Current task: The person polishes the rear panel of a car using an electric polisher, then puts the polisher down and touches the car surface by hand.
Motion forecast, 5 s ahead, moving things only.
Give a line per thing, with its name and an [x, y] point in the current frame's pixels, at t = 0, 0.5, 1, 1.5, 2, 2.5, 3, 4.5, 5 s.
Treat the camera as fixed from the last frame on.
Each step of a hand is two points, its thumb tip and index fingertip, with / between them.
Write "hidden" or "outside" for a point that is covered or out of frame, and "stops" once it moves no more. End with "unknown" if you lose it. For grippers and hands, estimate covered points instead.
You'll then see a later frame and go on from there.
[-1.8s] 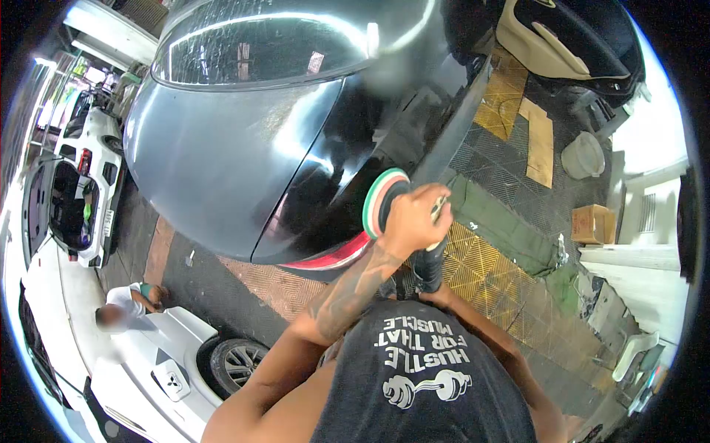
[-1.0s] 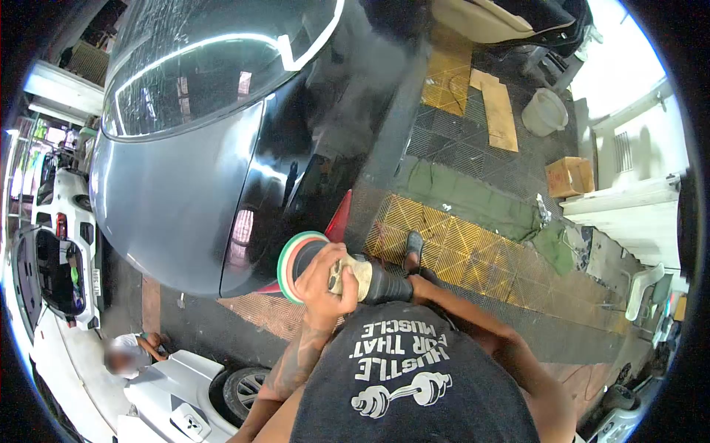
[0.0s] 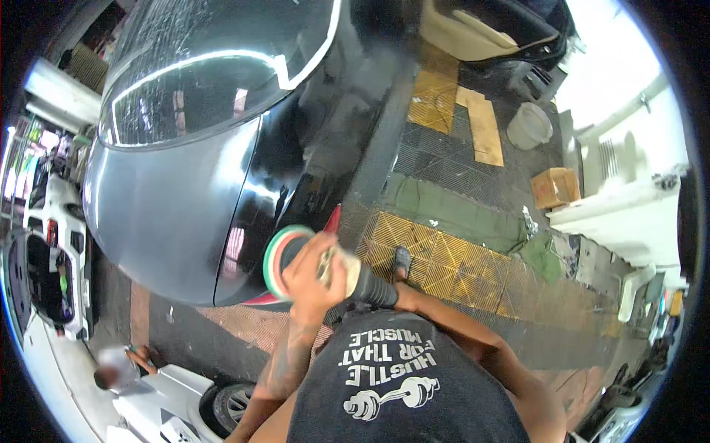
electric polisher with green pad: [353, 279] [383, 228] [423, 125] [388, 213] [373, 245] [403, 143] [352, 266] [340, 273] [338, 288]
left hand: [335, 256]/[331, 240] [382, 187]/[379, 176] [433, 80]/[427, 74] [394, 155]/[388, 144] [361, 213]/[358, 194] [404, 90]/[397, 81] [318, 253]/[311, 235] [326, 340]/[312, 332] [367, 315]/[361, 293]
right hand: [384, 307]/[381, 297] [399, 284]/[407, 270] [428, 197]/[432, 195] [397, 268]/[404, 246] [400, 284]/[400, 272] [419, 211]/[422, 211] [393, 283]/[397, 266] [367, 306]/[354, 277] [363, 310]/[353, 285]

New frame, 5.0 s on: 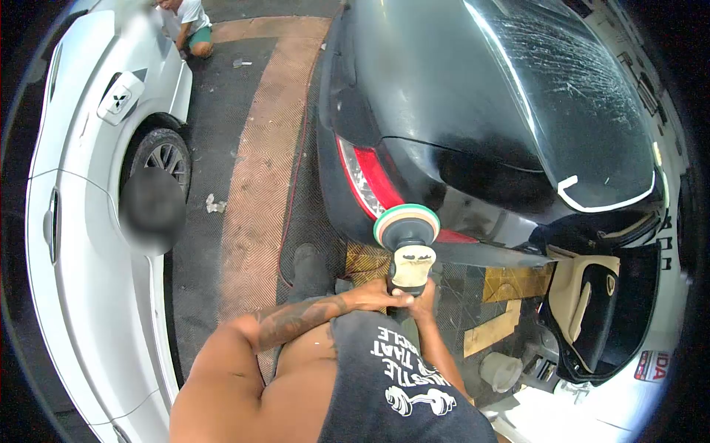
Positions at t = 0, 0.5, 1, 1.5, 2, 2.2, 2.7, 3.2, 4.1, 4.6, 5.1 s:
electric polisher with green pad: [410, 260] [360, 217] [343, 192] [347, 185] [348, 187] [356, 207] [373, 234] [350, 201] [353, 186] [379, 216] [443, 259]
left hand: [410, 300]/[406, 282] [358, 245]/[368, 238] [333, 208]/[354, 222] [333, 201]/[353, 216] [337, 207]/[357, 215] [348, 228]/[361, 237] [373, 259]/[383, 261] [344, 219]/[358, 229] [344, 209]/[362, 209] [388, 251]/[384, 246] [440, 288]/[427, 270]
right hand: [394, 290]/[407, 271] [346, 249]/[372, 232] [325, 225]/[364, 211] [322, 212]/[368, 203] [330, 219]/[373, 202] [342, 239]/[382, 217] [362, 270]/[394, 247] [337, 236]/[371, 214] [344, 228]/[379, 199] [370, 262]/[393, 228] [427, 290]/[433, 267]

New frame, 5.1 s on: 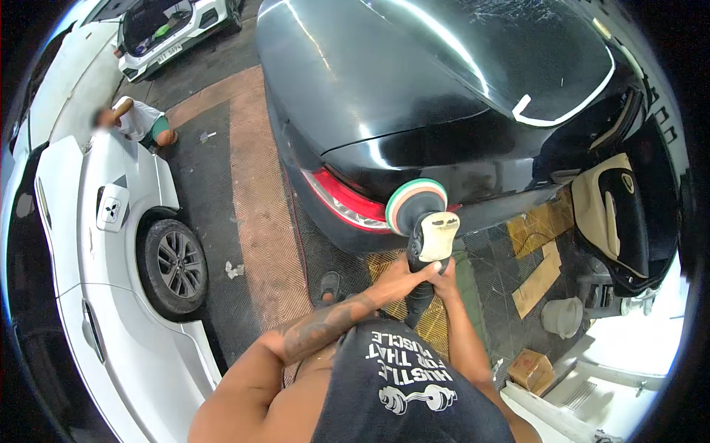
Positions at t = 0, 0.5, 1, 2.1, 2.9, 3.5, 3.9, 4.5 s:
electric polisher with green pad: [429, 236] [372, 245] [389, 230] [374, 238] [308, 213] [321, 238] [340, 248] [376, 218]
left hand: [433, 264]/[420, 253] [383, 267]/[378, 264] [397, 258]/[382, 252] [405, 198]/[411, 188] [295, 162]/[308, 153] [305, 196]/[314, 189] [345, 205]/[353, 195] [376, 152]/[384, 149]
right hand: [425, 271]/[426, 247] [378, 285]/[381, 257] [386, 276]/[392, 244] [351, 298]/[364, 287] [306, 282]/[327, 275] [315, 290]/[332, 282] [320, 300]/[338, 294] [371, 325]/[385, 317]

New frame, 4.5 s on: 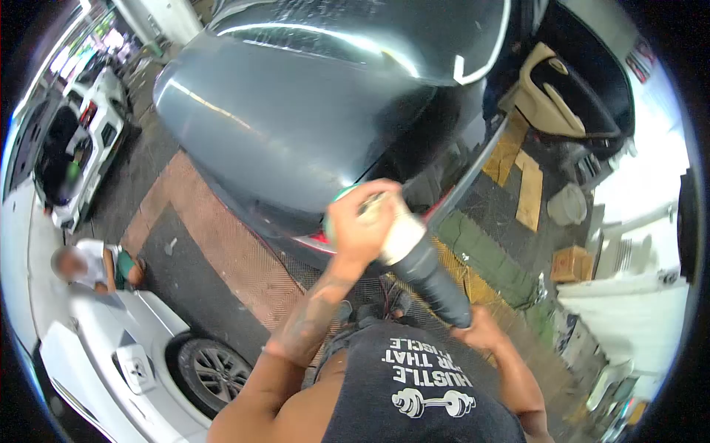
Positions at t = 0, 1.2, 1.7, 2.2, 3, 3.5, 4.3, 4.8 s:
electric polisher with green pad: [410, 249] [398, 271] [412, 273] [429, 263] [391, 277] [422, 269] [425, 268] [429, 260]
left hand: [389, 198]/[393, 189] [373, 234]/[374, 219] [432, 236]/[435, 223] [465, 224]/[467, 215] [399, 241]/[406, 228] [447, 232]/[450, 220] [436, 230]/[438, 217] [445, 218]/[449, 205]
right hand: [452, 332]/[455, 317] [447, 321]/[449, 305] [411, 316]/[416, 299] [405, 319]/[412, 304] [397, 326]/[400, 314] [414, 322]/[413, 316] [433, 317]/[433, 310] [436, 310]/[436, 299]

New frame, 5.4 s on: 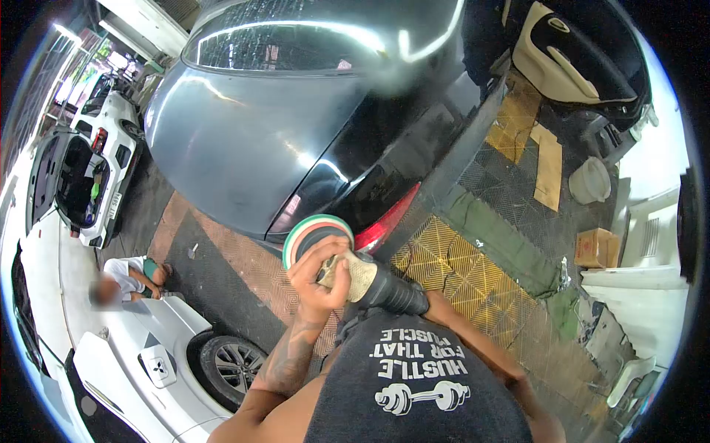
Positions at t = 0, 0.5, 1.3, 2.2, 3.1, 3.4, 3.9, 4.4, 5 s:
electric polisher with green pad: [366, 282] [395, 260] [469, 183] [372, 236] [373, 197] [353, 219] [416, 160] [316, 259] [333, 242]
left hand: [345, 257]/[347, 241] [392, 224]/[394, 212] [489, 130]/[489, 121] [323, 195]/[321, 183] [305, 146]/[309, 139] [272, 177]/[277, 166] [363, 89]/[368, 87] [238, 229]/[244, 216] [260, 210]/[266, 197]
right hand: [411, 309]/[417, 303] [408, 311]/[410, 297] [459, 255]/[462, 249] [446, 285]/[445, 265] [476, 275]/[467, 249] [470, 286]/[455, 258] [494, 259]/[488, 241] [441, 311]/[428, 279] [453, 301]/[440, 267]

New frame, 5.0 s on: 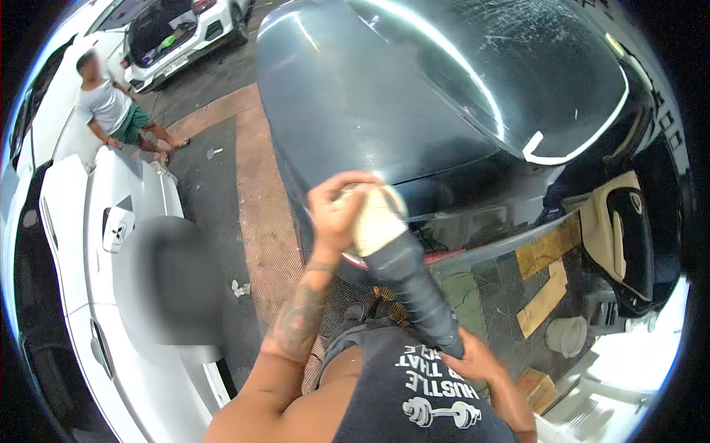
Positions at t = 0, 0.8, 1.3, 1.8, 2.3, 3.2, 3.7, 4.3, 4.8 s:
electric polisher with green pad: [394, 255] [401, 261] [450, 253] [434, 254] [425, 253] [447, 243] [470, 248] [407, 253] [482, 245]
left hand: [363, 189]/[373, 182] [365, 194]/[376, 184] [438, 184]/[447, 180] [427, 181]/[435, 179] [405, 177]/[415, 170] [443, 164]/[450, 162] [471, 176]/[476, 173] [383, 178]/[394, 171] [486, 175]/[491, 173]
right hand: [439, 357]/[445, 325] [447, 360]/[455, 335] [465, 362]/[472, 339] [448, 356]/[455, 334] [445, 356]/[452, 328] [456, 348]/[461, 323] [469, 352]/[474, 329] [440, 353]/[444, 324] [479, 351]/[483, 330]

